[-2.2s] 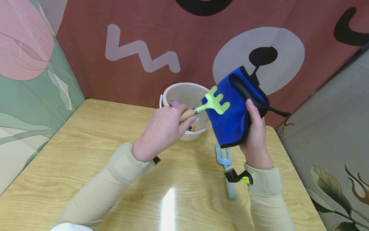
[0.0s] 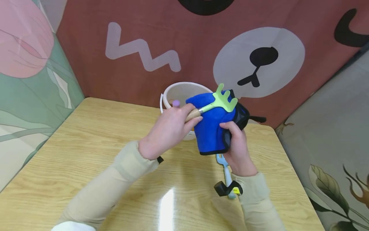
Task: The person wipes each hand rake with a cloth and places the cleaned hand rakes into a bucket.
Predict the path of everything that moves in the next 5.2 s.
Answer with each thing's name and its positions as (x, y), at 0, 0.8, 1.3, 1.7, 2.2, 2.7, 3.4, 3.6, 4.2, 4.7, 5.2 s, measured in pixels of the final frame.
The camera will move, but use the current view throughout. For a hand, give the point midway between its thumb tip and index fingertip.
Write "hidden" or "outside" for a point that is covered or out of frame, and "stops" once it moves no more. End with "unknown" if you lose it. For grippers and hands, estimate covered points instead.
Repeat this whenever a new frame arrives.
green hand rake with wooden handle: (205, 109) (206, 109) (206, 111) (205, 112) (207, 113) (207, 112) (206, 109) (205, 108) (204, 114) (204, 113) (194, 99)
blue cloth with black trim: (217, 122) (220, 121) (226, 115) (238, 109) (240, 109) (232, 113) (216, 120) (211, 123) (227, 117) (236, 113) (249, 108)
left hand: (199, 118) (200, 119) (199, 120) (197, 121) (200, 122) (199, 122) (199, 119) (199, 119) (196, 125) (194, 123) (187, 110)
right hand: (224, 115) (228, 113) (238, 107) (249, 102) (251, 101) (242, 106) (228, 110) (222, 113) (239, 109) (242, 107) (257, 103)

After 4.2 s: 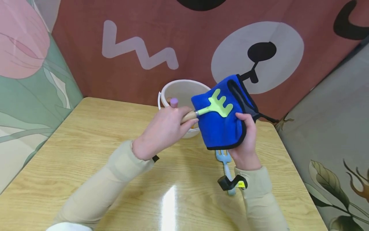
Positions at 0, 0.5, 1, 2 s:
green hand rake with wooden handle: (201, 112) (200, 110) (191, 97) (189, 72)
blue cloth with black trim: (225, 114) (233, 110) (246, 105) (249, 106)
left hand: (193, 123) (191, 121) (183, 108) (177, 80)
right hand: (237, 106) (239, 104) (254, 100) (261, 100)

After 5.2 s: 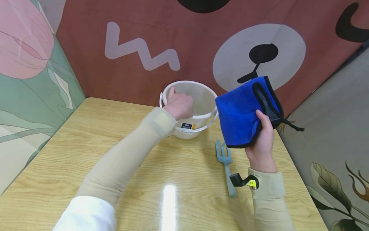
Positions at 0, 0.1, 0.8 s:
left hand: (189, 111) (189, 111) (208, 102)
right hand: (261, 106) (261, 106) (269, 107)

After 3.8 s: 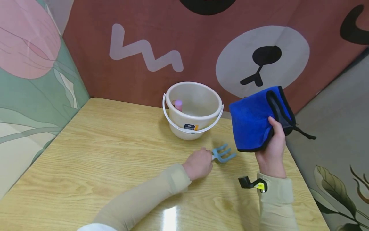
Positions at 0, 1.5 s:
blue cloth with black trim: (261, 118) (277, 115)
light blue hand rake: (214, 157) (210, 125)
left hand: (210, 162) (202, 132)
right hand: (275, 115) (289, 111)

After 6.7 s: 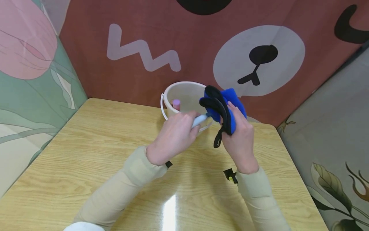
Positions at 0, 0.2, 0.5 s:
blue cloth with black trim: (224, 110) (227, 107) (245, 102)
right hand: (225, 110) (233, 107) (251, 105)

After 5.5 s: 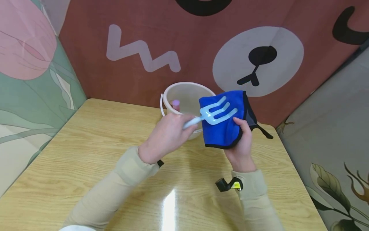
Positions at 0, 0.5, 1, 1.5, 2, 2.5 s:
blue cloth with black trim: (226, 119) (211, 125) (209, 126) (225, 120) (240, 116) (243, 117)
light blue hand rake: (201, 117) (204, 115) (204, 114) (201, 114) (194, 106) (193, 93)
left hand: (196, 127) (199, 125) (198, 124) (193, 125) (186, 116) (182, 100)
right hand: (237, 113) (221, 117) (219, 118) (235, 113) (250, 111) (252, 111)

